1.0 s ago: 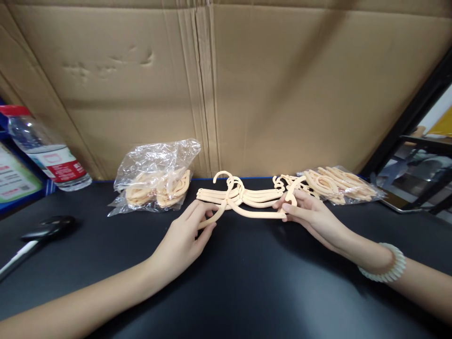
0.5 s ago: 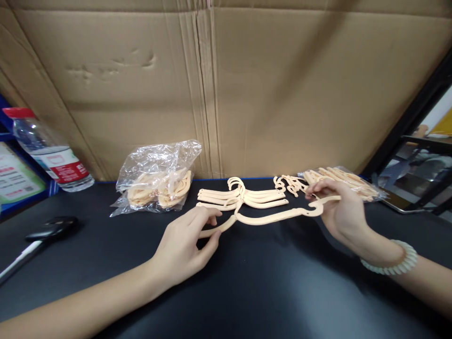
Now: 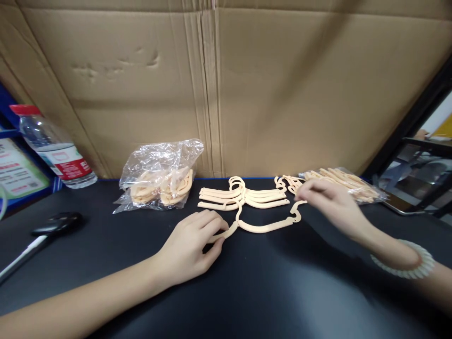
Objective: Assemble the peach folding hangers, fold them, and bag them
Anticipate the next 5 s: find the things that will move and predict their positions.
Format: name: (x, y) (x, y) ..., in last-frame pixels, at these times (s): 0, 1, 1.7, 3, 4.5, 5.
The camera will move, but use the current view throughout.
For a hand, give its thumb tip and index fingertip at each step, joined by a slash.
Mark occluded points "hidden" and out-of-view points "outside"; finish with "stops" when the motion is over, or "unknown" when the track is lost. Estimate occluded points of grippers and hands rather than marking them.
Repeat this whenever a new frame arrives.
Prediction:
peach folding hanger: (242, 201) (242, 201) (242, 201) (242, 201) (242, 191) (227, 185)
peach hooked hanger arm piece: (296, 210) hidden (305, 217) (307, 220) stops
peach hooked hanger arm piece: hidden hidden hidden hidden (318, 166) (287, 184)
left hand: (218, 237)/(227, 236) (220, 232)/(228, 238) (212, 227)/(221, 225) (210, 210)/(215, 206) (197, 200)/(210, 194) (197, 202)/(209, 201)
right hand: (303, 197)/(300, 201) (280, 228)/(282, 231) (308, 214)/(303, 214) (297, 203)/(281, 206) (335, 160)/(330, 161) (303, 187)/(301, 185)

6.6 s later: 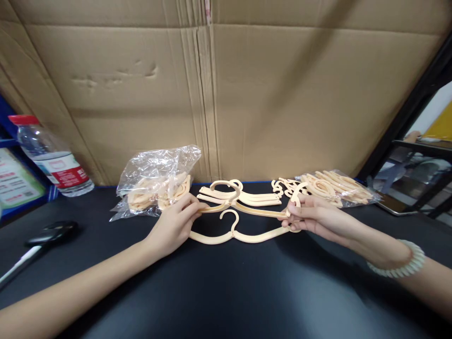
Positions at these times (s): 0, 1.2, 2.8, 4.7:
peach folding hanger: (232, 203) (233, 191) (238, 248) (239, 238)
peach hooked hanger arm piece: (297, 193) (301, 189) hidden (318, 235)
smartphone in a pink case: (395, 206) (395, 206) (395, 206) (379, 187)
left hand: (197, 210)/(208, 210) (203, 217)/(211, 210) (205, 253)/(208, 247) (203, 228)/(210, 229)
right hand: (286, 207)/(293, 213) (286, 205)/(289, 205) (285, 256)/(268, 239) (375, 196)/(390, 183)

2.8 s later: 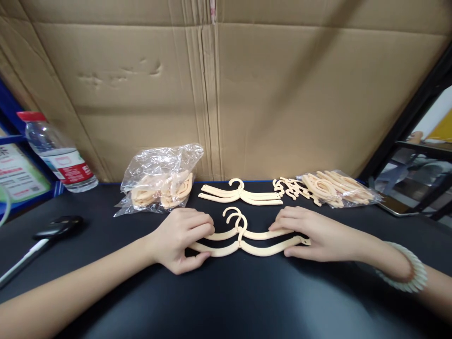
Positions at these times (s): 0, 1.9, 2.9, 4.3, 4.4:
peach folding hanger: (239, 244) (240, 235) stops
smartphone in a pink case: (400, 208) (381, 187) (387, 185) (395, 202) (396, 204)
left hand: (208, 248)/(211, 243) (206, 224)/(212, 225) stops
right hand: (286, 253)/(270, 236) (376, 197)/(392, 184) (382, 195)/(397, 179) unknown

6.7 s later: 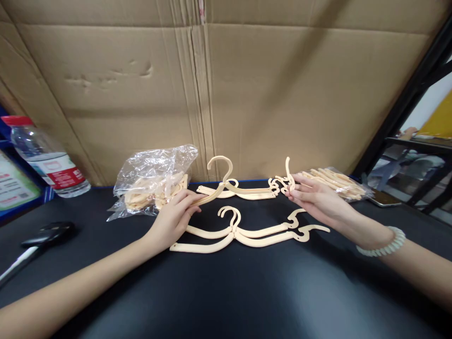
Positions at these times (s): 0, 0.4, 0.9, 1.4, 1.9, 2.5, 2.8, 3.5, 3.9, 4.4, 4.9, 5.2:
peach folding hanger: (234, 229) (234, 229) (234, 229) (234, 229) (234, 229) (234, 229) (234, 229) (234, 229) (234, 228) (237, 216) stops
peach folding hanger: (234, 235) (234, 235) (234, 235) (234, 235) (234, 235) (234, 235) (234, 235) (234, 235) (234, 237) (237, 221) stops
peach folding hanger: (224, 185) (229, 195) (230, 198) (230, 203) (232, 199) (228, 184) (227, 182) (234, 253) (235, 251) (238, 227) stops
peach hooked hanger arm piece: (290, 176) (298, 183) (297, 184) (291, 190) (294, 185) (298, 181) (302, 184) (320, 246) hidden hidden hidden hidden
left hand: (196, 204)/(206, 197) (199, 208)/(208, 207) (198, 209)/(208, 209) (199, 211)/(210, 210) (199, 212)/(211, 210) (197, 209)/(210, 201) (197, 207)/(206, 203) (183, 266)/(194, 265) (199, 267)/(213, 255) (208, 237)/(216, 231) (210, 241)/(220, 231) (209, 237)/(217, 240)
right hand: (291, 191)/(290, 175) (283, 200)/(289, 196) (285, 197)/(287, 199) (281, 200)/(284, 206) (281, 201)/(288, 203) (284, 194)/(281, 193) (299, 179)/(292, 181) unknown

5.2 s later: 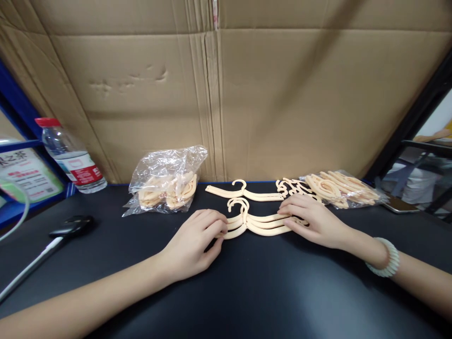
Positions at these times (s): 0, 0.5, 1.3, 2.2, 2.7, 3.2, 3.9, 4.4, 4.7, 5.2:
peach folding hanger: (244, 194) (244, 194) (244, 194) (244, 194) (244, 194) (242, 194) (236, 194) (229, 174) (237, 181) (240, 193)
peach hooked hanger arm piece: hidden hidden hidden hidden hidden (305, 184) (307, 183) (301, 186) (292, 184) (315, 177)
left hand: (219, 235)/(227, 238) (219, 234)/(227, 239) (221, 234)/(230, 237) (213, 210)/(218, 208) (212, 204)/(218, 192) (213, 203)/(218, 190) (209, 200)/(212, 201) (206, 200)/(207, 198) (210, 203)/(218, 197) (212, 205)/(216, 204)
right hand: (285, 221)/(280, 219) (285, 226)/(281, 224) (288, 231)/(289, 233) (314, 188)/(309, 190) (302, 196)/(295, 198) (305, 183)/(299, 182) (316, 172)/(312, 177) (307, 182)/(308, 184) (302, 188)/(302, 192) (296, 191)/(295, 195)

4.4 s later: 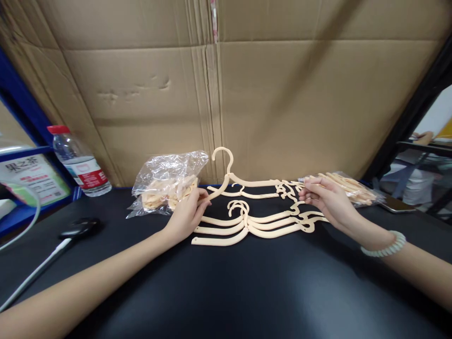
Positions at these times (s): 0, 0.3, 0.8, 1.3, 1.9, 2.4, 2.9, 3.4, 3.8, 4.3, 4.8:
peach folding hanger: (229, 176) (237, 183) (239, 195) (241, 197) (242, 205) (240, 189) (243, 195) (255, 246) (251, 243) (246, 225) (248, 226)
peach hooked hanger arm piece: (311, 222) (311, 222) (311, 222) (311, 222) (311, 222) (311, 222) (311, 222) (311, 222) (317, 223) (322, 224) (328, 224)
peach hooked hanger arm piece: (298, 187) (290, 185) (311, 178) (305, 192) (303, 193) (305, 189) (316, 187) (335, 242) hidden hidden hidden
left hand: (207, 201)/(208, 200) (211, 204)/(219, 198) (213, 206)/(217, 206) (213, 207)/(217, 207) (213, 208)/(218, 209) (213, 207)/(220, 203) (207, 215)/(214, 213) (219, 256)/(221, 253) (231, 263)/(221, 271) (222, 234)/(216, 237) (217, 233)/(229, 220)
right hand: (304, 183)/(305, 185) (299, 189)/(300, 193) (294, 192)/(293, 196) (290, 201)/(292, 205) (290, 206)/(295, 209) (291, 200)/(295, 203) (312, 179)/(312, 185) (309, 186)/(313, 197) (292, 254)/(300, 249) (285, 236)/(278, 221) (281, 231)/(268, 211)

